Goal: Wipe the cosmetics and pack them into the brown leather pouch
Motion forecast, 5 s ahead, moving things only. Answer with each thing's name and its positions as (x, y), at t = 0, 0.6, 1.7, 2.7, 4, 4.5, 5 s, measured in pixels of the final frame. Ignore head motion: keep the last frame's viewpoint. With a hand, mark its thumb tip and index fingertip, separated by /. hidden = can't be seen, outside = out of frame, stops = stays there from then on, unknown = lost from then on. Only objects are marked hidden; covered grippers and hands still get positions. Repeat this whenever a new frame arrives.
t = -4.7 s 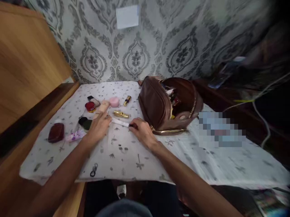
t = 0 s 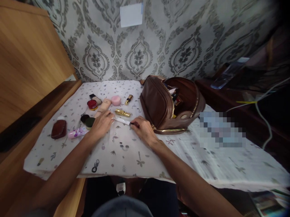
slim white cosmetic tube: (124, 121) (128, 124) (126, 119) (141, 118) (207, 101) (178, 101) hidden
white wipe: (113, 119) (126, 123) (120, 118) (121, 125) (168, 122) (172, 125) (166, 132)
left hand: (113, 119)/(114, 120) (125, 123)/(128, 122) (123, 114)/(125, 114) (127, 120)/(128, 120) (170, 112)/(176, 105) (170, 115)/(179, 108) (166, 123)/(173, 116)
right hand: (132, 125)/(130, 125) (130, 124)/(129, 126) (128, 121)/(129, 122) (141, 115)/(142, 117) (218, 95)/(212, 101) (182, 100)/(181, 101) (179, 107)/(182, 113)

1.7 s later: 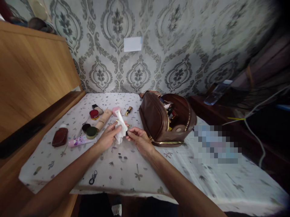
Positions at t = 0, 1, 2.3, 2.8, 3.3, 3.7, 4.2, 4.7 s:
slim white cosmetic tube: (126, 130) (140, 129) (195, 117) (173, 115) hidden hidden hidden hidden
white wipe: (120, 128) (121, 135) (164, 134) (167, 137) (162, 144) (154, 150) (149, 152) (147, 151)
left hand: (123, 125)/(125, 125) (126, 130)/(128, 130) (165, 125)/(171, 119) (166, 128)/(173, 122) (162, 135)/(168, 129) (156, 141)/(159, 139) (152, 142)/(155, 143) (151, 141)/(154, 143)
right hand: (127, 132)/(128, 133) (139, 127)/(141, 129) (203, 113)/(200, 118) (176, 115)/(175, 116) (174, 121)/(177, 126) (173, 131)/(185, 132) (175, 137)/(178, 140) (170, 132)/(171, 135)

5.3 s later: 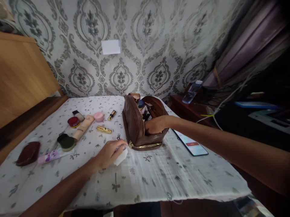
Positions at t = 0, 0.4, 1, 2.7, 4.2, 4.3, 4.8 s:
white wipe: (121, 157) (117, 159) (116, 158) (116, 157) (103, 129) (104, 131) (102, 127)
gold cosmetic tube: (104, 130) (104, 130) (104, 130) (104, 130) (108, 131) (109, 132) (105, 135)
left hand: (124, 145)/(129, 147) (122, 147)/(125, 151) (121, 146)/(123, 150) (121, 144)/(123, 150) (104, 132)/(105, 129) (104, 133)/(106, 129) (102, 127)/(100, 131)
right hand: (149, 134)/(146, 139) (149, 133)/(141, 139) (150, 133)/(144, 140) (146, 123)/(139, 114) (110, 135)/(108, 129) (110, 134)/(107, 131) (104, 136)/(105, 138)

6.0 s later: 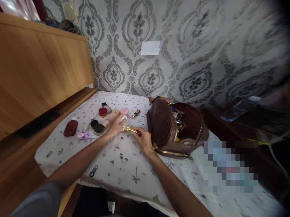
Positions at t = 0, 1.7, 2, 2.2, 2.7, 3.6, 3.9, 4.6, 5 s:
white wipe: (124, 122) (100, 112) (108, 111) (111, 111) (120, 111) (127, 133) (128, 134) (119, 138) (121, 138)
red and gold jar: (103, 112) (103, 112) (103, 112) (103, 112) (103, 112) (120, 132) (127, 140) (123, 137) (125, 137)
left hand: (126, 120)/(126, 118) (102, 111)/(103, 111) (131, 116)/(131, 114) (130, 115)/(130, 114) (119, 110)/(123, 106) (128, 136)/(128, 130) (127, 137)/(129, 130) (122, 128)/(118, 134) (125, 142)/(122, 135)
right hand: (130, 132)/(130, 130) (133, 133)/(130, 132) (134, 133)/(131, 131) (134, 133)/(131, 131) (134, 133)/(132, 129) (119, 142)/(122, 130) (119, 144)/(122, 136) (119, 144)/(121, 136) (121, 144)/(120, 129)

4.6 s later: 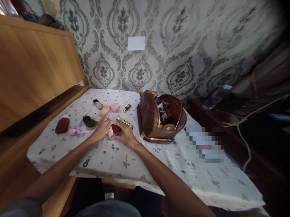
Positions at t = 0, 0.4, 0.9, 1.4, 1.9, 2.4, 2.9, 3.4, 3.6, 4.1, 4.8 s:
white wipe: (111, 131) (113, 130) (110, 129) (111, 127) (108, 128) (109, 128) (110, 127) (107, 127) (106, 126) (105, 125) (107, 122)
red and gold jar: (115, 130) (117, 130) (117, 129) (116, 123) (115, 130) (115, 129) (118, 130) (114, 132) (112, 135) (113, 127) (114, 128)
left hand: (113, 121)/(110, 127) (117, 133)/(114, 127) (111, 119)/(111, 125) (113, 123)/(114, 119) (111, 122)/(111, 125) (111, 119)/(111, 130) (117, 131)/(113, 126) (112, 127)/(109, 130) (111, 124)/(107, 131) (106, 118)/(112, 123) (108, 121)/(112, 119)
right hand: (111, 136)/(113, 129) (113, 136)/(111, 123) (110, 135)/(112, 126) (115, 127)/(116, 118) (109, 137)/(112, 124) (109, 135)/(115, 124) (110, 136)/(112, 123) (108, 138)/(109, 125) (106, 142)/(106, 129) (113, 128)/(114, 121) (114, 127)/(113, 125)

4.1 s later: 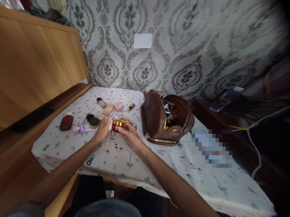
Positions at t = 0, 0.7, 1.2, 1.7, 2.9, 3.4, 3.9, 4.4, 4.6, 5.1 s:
white wipe: (110, 124) (111, 121) (117, 126) (113, 136) hidden (106, 135) (108, 135) (111, 137) (118, 127) (121, 108)
red and gold jar: (117, 126) (118, 127) (121, 126) (117, 124) (174, 103) hidden hidden hidden hidden hidden
left hand: (111, 117)/(116, 122) (113, 121)/(116, 119) (120, 130)/(121, 118) (119, 129)/(118, 130) unknown
right hand: (118, 127)/(119, 121) (119, 126)/(118, 124) (119, 127)/(120, 123) (116, 130)/(119, 119) (175, 108)/(176, 102) (166, 110)/(164, 105) unknown

